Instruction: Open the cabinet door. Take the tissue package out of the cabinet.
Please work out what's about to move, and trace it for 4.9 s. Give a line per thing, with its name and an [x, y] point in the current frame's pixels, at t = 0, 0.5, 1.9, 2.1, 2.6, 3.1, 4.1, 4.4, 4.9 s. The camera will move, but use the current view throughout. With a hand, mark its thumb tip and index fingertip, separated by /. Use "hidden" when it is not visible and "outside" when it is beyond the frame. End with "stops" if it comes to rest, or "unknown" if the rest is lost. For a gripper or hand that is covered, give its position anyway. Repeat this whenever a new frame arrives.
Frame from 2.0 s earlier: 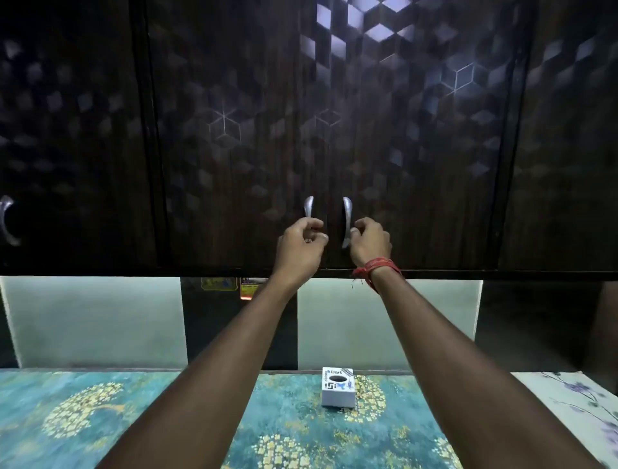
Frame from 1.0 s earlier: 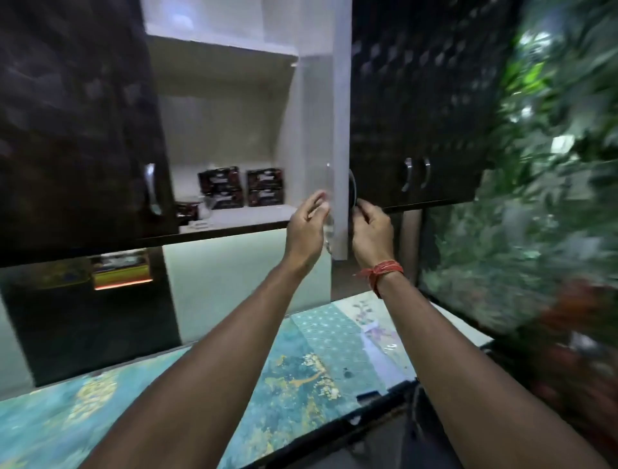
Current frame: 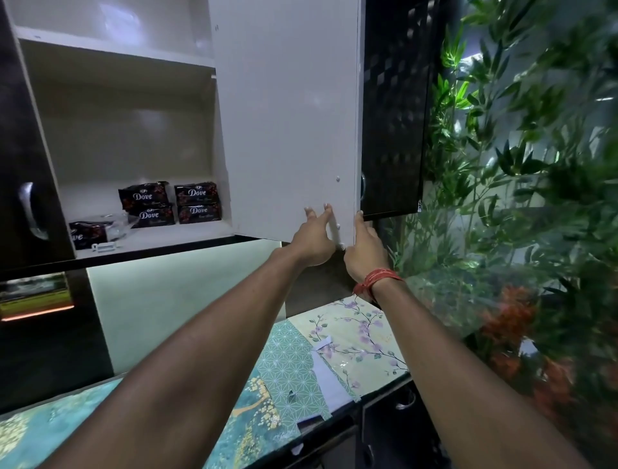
dark cabinet door with white inner face: [290, 121] [213, 181] stops
dark cabinet door with white inner face: [26, 155] [26, 155] outside outside outside outside stops
clear and black Dove tissue wrapper: [97, 231] [97, 231] [97, 231] [97, 231] [97, 231] [97, 231] [89, 228] [68, 213] [103, 343]
stack of white tissues: hidden hidden hidden hidden hidden hidden [80, 227] [52, 210] [101, 339]
left hand: [331, 246]/[327, 202] [285, 234]/[288, 206] outside outside unknown
right hand: [356, 248]/[361, 207] [321, 221]/[307, 200] outside outside outside outside [95, 218]/[105, 214] [87, 222]/[111, 203] [113, 347]/[139, 320]

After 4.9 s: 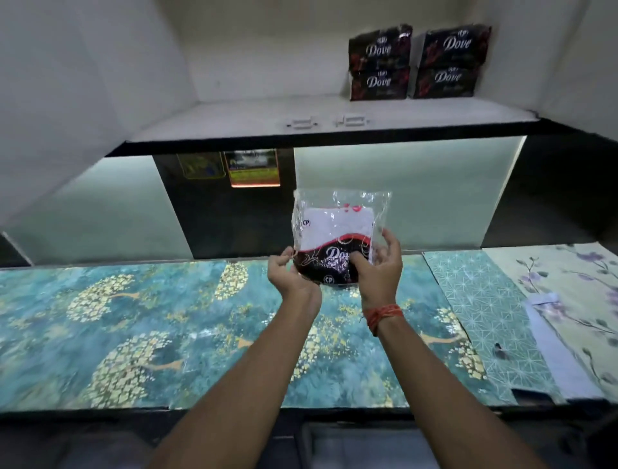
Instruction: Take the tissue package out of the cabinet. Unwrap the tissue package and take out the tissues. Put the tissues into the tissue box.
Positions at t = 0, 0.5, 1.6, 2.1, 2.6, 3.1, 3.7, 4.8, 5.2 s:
clear and black Dove tissue wrapper: [336, 242] [317, 276] [304, 281] [290, 278] [281, 268] stops
stack of white tissues: [336, 237] [315, 281] [337, 271] [337, 305] [334, 319] [334, 319] [334, 319] [339, 311] [340, 311]
white Dart tissue box: [344, 265] [344, 265] [344, 265] [344, 265] [342, 265] [329, 264] [339, 276] [373, 286] [382, 285]
white square lid with four dark feet: hidden hidden hidden hidden hidden [318, 264] [307, 270] [278, 302] [278, 302]
left hand: [290, 256]/[296, 250] [306, 296]/[302, 290] [285, 291]/[290, 290] [279, 279]/[258, 278] [319, 273]/[314, 266] [321, 256]/[315, 252] [305, 262]/[309, 265] [337, 316]/[319, 311] [342, 314]/[322, 313]
right hand: [351, 252]/[378, 226] [347, 268]/[361, 255] [342, 263]/[344, 261] [343, 293]/[341, 297] [344, 269]/[340, 257] [334, 251]/[329, 248] [353, 262]/[348, 268] [395, 281]/[387, 285] [405, 283]/[397, 286]

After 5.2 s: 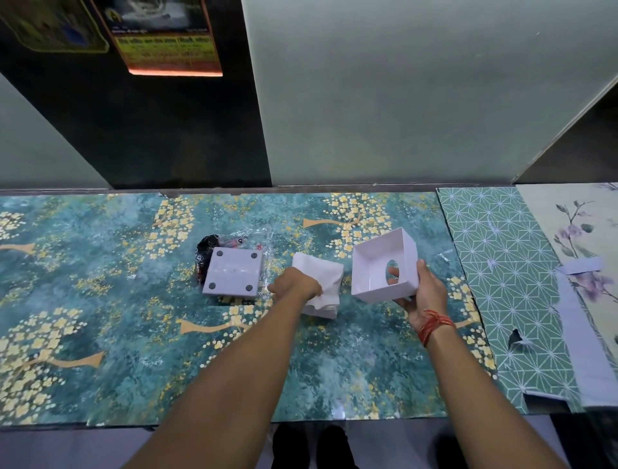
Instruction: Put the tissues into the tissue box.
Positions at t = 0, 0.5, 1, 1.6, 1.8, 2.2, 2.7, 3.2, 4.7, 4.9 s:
stack of white tissues: [320, 282] [320, 284] [314, 272] [314, 273] [322, 277] [326, 282] [326, 287] [317, 289] [338, 289] [338, 289]
white Dart tissue box: [384, 266] [384, 276] [382, 280] [316, 302] stops
white square lid with four dark feet: [233, 272] [233, 272] [233, 272] [233, 272] [233, 272] [233, 272] [233, 272] [233, 272] [240, 269] [254, 265]
left hand: [323, 291]/[295, 283] [320, 294]/[293, 276] [321, 280]/[301, 276] [318, 285]/[319, 278] [329, 284]/[324, 275] [305, 272]/[310, 273] [310, 281]/[297, 282] [306, 296]/[310, 276] [211, 271]/[216, 274] [219, 270]/[228, 273]
right hand: [418, 261]/[404, 262] [415, 267]/[398, 275] [415, 275]/[399, 277] [375, 249]/[359, 261] [350, 239]/[327, 259] [334, 282]/[344, 284] [332, 290]/[367, 283] [328, 291]/[330, 266] [264, 276]/[263, 278] [273, 269]/[274, 272]

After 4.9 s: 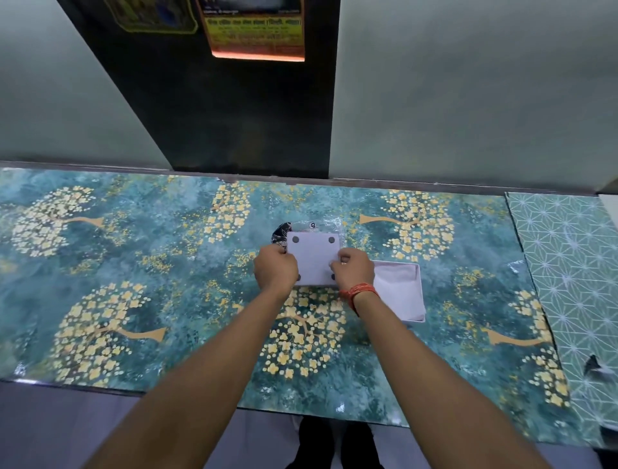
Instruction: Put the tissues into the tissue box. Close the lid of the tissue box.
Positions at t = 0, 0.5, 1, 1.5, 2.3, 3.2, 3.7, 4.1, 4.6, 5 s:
clear and black Dove tissue wrapper: [303, 227] [303, 227] [303, 227] [303, 227] [303, 227] [303, 227] [303, 227] [303, 227] [303, 227] [322, 257]
white Dart tissue box: [397, 293] [397, 293] [397, 293] [413, 315] [405, 311] [394, 263] [391, 233] [390, 209] [375, 205] [373, 207]
white square lid with four dark feet: [314, 258] [317, 254] [390, 284] [397, 290] [396, 292] hidden hidden hidden hidden hidden
left hand: [281, 261]/[291, 265] [296, 254]/[296, 253] [367, 276]/[365, 279] [370, 288]/[367, 294] [377, 318]/[368, 285] [379, 261]/[362, 249] [360, 233]/[355, 234] [371, 220]/[376, 208] [350, 221]/[347, 197] [296, 238]/[289, 226]
right hand: [334, 264]/[335, 268] [344, 253]/[346, 245] [419, 287]/[419, 276] [428, 296]/[421, 291] [407, 312]/[413, 293] [407, 261]/[414, 254] [409, 234]/[421, 227] [389, 216]/[402, 220] [389, 226]/[397, 225] [334, 270]/[341, 280]

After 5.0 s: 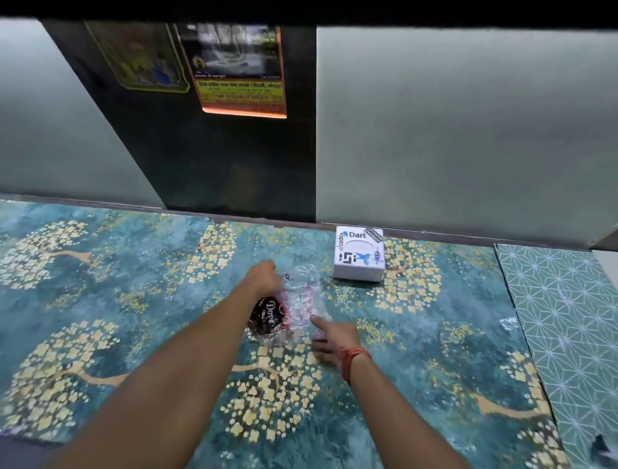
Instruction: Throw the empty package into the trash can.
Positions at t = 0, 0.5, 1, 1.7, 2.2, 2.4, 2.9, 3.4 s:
clear and black Dove tissue wrapper: [288, 308] [327, 325] [372, 381] outside outside hidden outside outside
left hand: [276, 282]/[271, 269] [301, 302]/[303, 296] [304, 343]/[310, 338] outside outside outside outside outside
right hand: [310, 319]/[318, 330] [355, 316]/[361, 305] [403, 344]/[406, 344] outside outside outside outside outside

